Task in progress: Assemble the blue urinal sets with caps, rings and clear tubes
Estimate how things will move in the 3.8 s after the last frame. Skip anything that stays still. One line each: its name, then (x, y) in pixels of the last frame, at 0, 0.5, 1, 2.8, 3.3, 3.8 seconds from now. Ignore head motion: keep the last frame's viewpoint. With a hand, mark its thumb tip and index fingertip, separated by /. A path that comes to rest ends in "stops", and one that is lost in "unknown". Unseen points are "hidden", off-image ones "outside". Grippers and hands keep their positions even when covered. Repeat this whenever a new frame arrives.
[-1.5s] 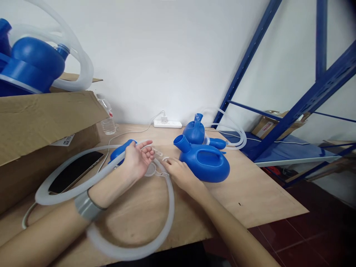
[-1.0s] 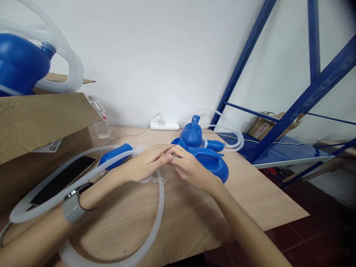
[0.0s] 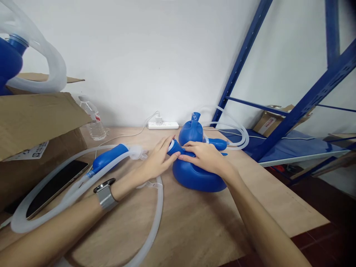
white plastic ring: (171, 145) (172, 145) (170, 147) (167, 153) (172, 150) (171, 151)
clear cap with strap: (142, 184) hidden hidden hidden (110, 137) hidden
left hand: (178, 152)/(177, 136) (179, 148)/(180, 136) (180, 153)/(171, 130) unknown
right hand: (179, 155)/(180, 153) (178, 155)/(179, 153) (178, 157)/(172, 139) (172, 165)/(174, 148) (172, 163)/(173, 137) (116, 184)/(120, 163)

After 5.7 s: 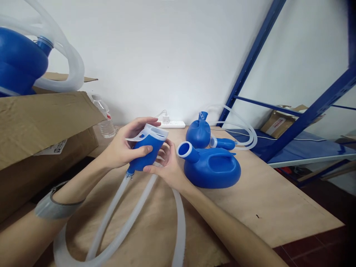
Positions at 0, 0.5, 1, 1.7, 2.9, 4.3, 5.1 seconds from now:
clear cap with strap: (155, 132) (154, 132) (151, 137) (146, 136) (151, 145) (146, 139) (147, 135)
blue funnel cup: (145, 152) (149, 148) (151, 154) (143, 162) (149, 153) (148, 154) (148, 150)
clear corrugated tube: (127, 226) (134, 235) (113, 228) (97, 226) (130, 232) (121, 232) (123, 231)
left hand: (156, 147)/(158, 122) (159, 145)/(161, 126) (157, 140)/(160, 132) (163, 141)/(153, 137) (157, 143)/(162, 142) (162, 142)/(135, 106) (165, 142)/(142, 100)
right hand: (142, 171)/(159, 138) (140, 164)/(168, 131) (142, 169)/(171, 130) (170, 145)/(154, 141) (166, 148)/(158, 139) stops

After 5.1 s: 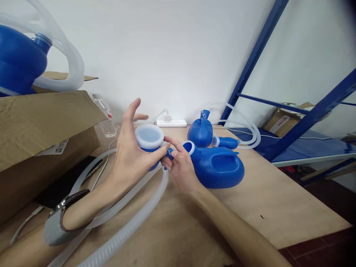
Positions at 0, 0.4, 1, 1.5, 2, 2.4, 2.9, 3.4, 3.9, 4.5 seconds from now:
clear cap with strap: (149, 135) (141, 158) (137, 163) (141, 160) (141, 160) (141, 160) (136, 152) (133, 130) (149, 141) hidden
blue funnel cup: (150, 151) (146, 161) (146, 163) (147, 160) (149, 162) (146, 159) (148, 152) (141, 136) (148, 139) (147, 141)
clear corrugated tube: (125, 232) (111, 226) (117, 224) (123, 226) (122, 227) (117, 224) (118, 203) (121, 179) (129, 181) (123, 191)
left hand: (167, 141)/(143, 98) (161, 154)/(168, 150) (153, 163)/(156, 169) (156, 161)/(154, 170) (158, 162)/(154, 170) (152, 161)/(159, 165) (144, 162)/(158, 142) (138, 138)/(144, 121) (148, 147)/(156, 133) (162, 155)/(168, 155)
right hand: (169, 150)/(160, 138) (163, 160)/(163, 147) (155, 171)/(163, 160) (158, 169)/(164, 158) (159, 168)/(164, 161) (157, 170)/(160, 163) (160, 155)/(155, 149) (159, 165)/(161, 148) (160, 170)/(158, 157) (155, 178)/(155, 160)

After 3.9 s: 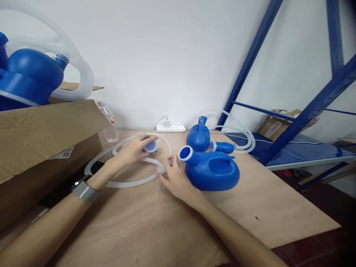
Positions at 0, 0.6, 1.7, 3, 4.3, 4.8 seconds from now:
blue urinal bottle: (212, 171) (212, 171) (214, 179) (216, 183) (218, 179) (215, 180)
blue funnel cup: (149, 144) (158, 165) stops
clear corrugated tube: (131, 184) (127, 193) (165, 214) (191, 214) (193, 216) (190, 223)
left hand: (149, 151)/(157, 138) (163, 158)/(169, 158) (188, 166)/(177, 152) (195, 160)/(189, 149) (194, 169)/(195, 161) (190, 171)/(190, 163)
right hand: (160, 173)/(159, 161) (156, 181)/(157, 164) (193, 164)/(189, 158) (190, 167)/(187, 159) (194, 159)/(193, 164) (193, 164)/(194, 163)

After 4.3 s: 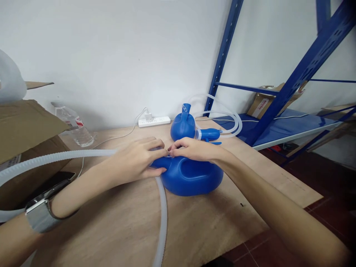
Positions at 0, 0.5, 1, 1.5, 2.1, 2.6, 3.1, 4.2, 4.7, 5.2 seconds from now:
blue urinal bottle: (191, 175) (189, 175) (191, 176) (197, 166) (199, 165) (201, 165) (202, 163) (196, 169) (190, 169) (180, 162)
blue funnel cup: (115, 171) (115, 171) (115, 171) (115, 171) (136, 143) (150, 130) (158, 140) (155, 136) (153, 132) (153, 132)
clear corrugated tube: (163, 222) (162, 230) (155, 251) (155, 251) (139, 219) (107, 141) (122, 220) (120, 171) (105, 185) (105, 185)
left hand: (166, 167)/(168, 156) (164, 169)/(164, 159) (138, 175)/(147, 159) outside (101, 185)/(107, 164) (104, 146)/(112, 147) unknown
right hand: (169, 154)/(170, 159) (168, 159)/(171, 158) (163, 167)/(167, 150) (172, 148)/(183, 139) (184, 139)/(187, 139) (188, 138)/(188, 141) (190, 136)/(189, 141) (183, 158)/(179, 141) (181, 150)/(176, 140) (170, 144)/(167, 136)

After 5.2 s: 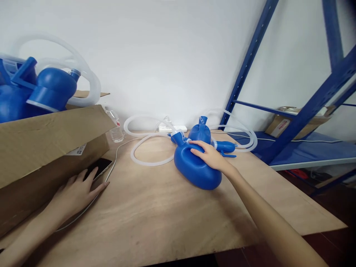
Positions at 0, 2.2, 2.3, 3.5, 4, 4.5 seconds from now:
blue urinal bottle: (196, 166) (185, 169) (180, 168) (171, 166) (176, 164) (192, 157)
blue urinal bottle: (200, 133) (200, 133) (200, 133) (201, 140) (224, 147) (239, 159)
clear tube with blue funnel cup: (225, 147) (225, 147) (225, 147) (237, 149) (252, 159) hidden
left hand: (105, 180)/(98, 168) (130, 176)/(127, 160) (140, 177)/(137, 157) (152, 179)/(150, 154) (164, 174)/(158, 147) (184, 166)/(173, 146)
right hand: (191, 148)/(188, 142) (176, 152)/(177, 138) (175, 145)/(176, 133) (202, 134)/(207, 131) (225, 139)/(229, 139) (249, 147)/(249, 151)

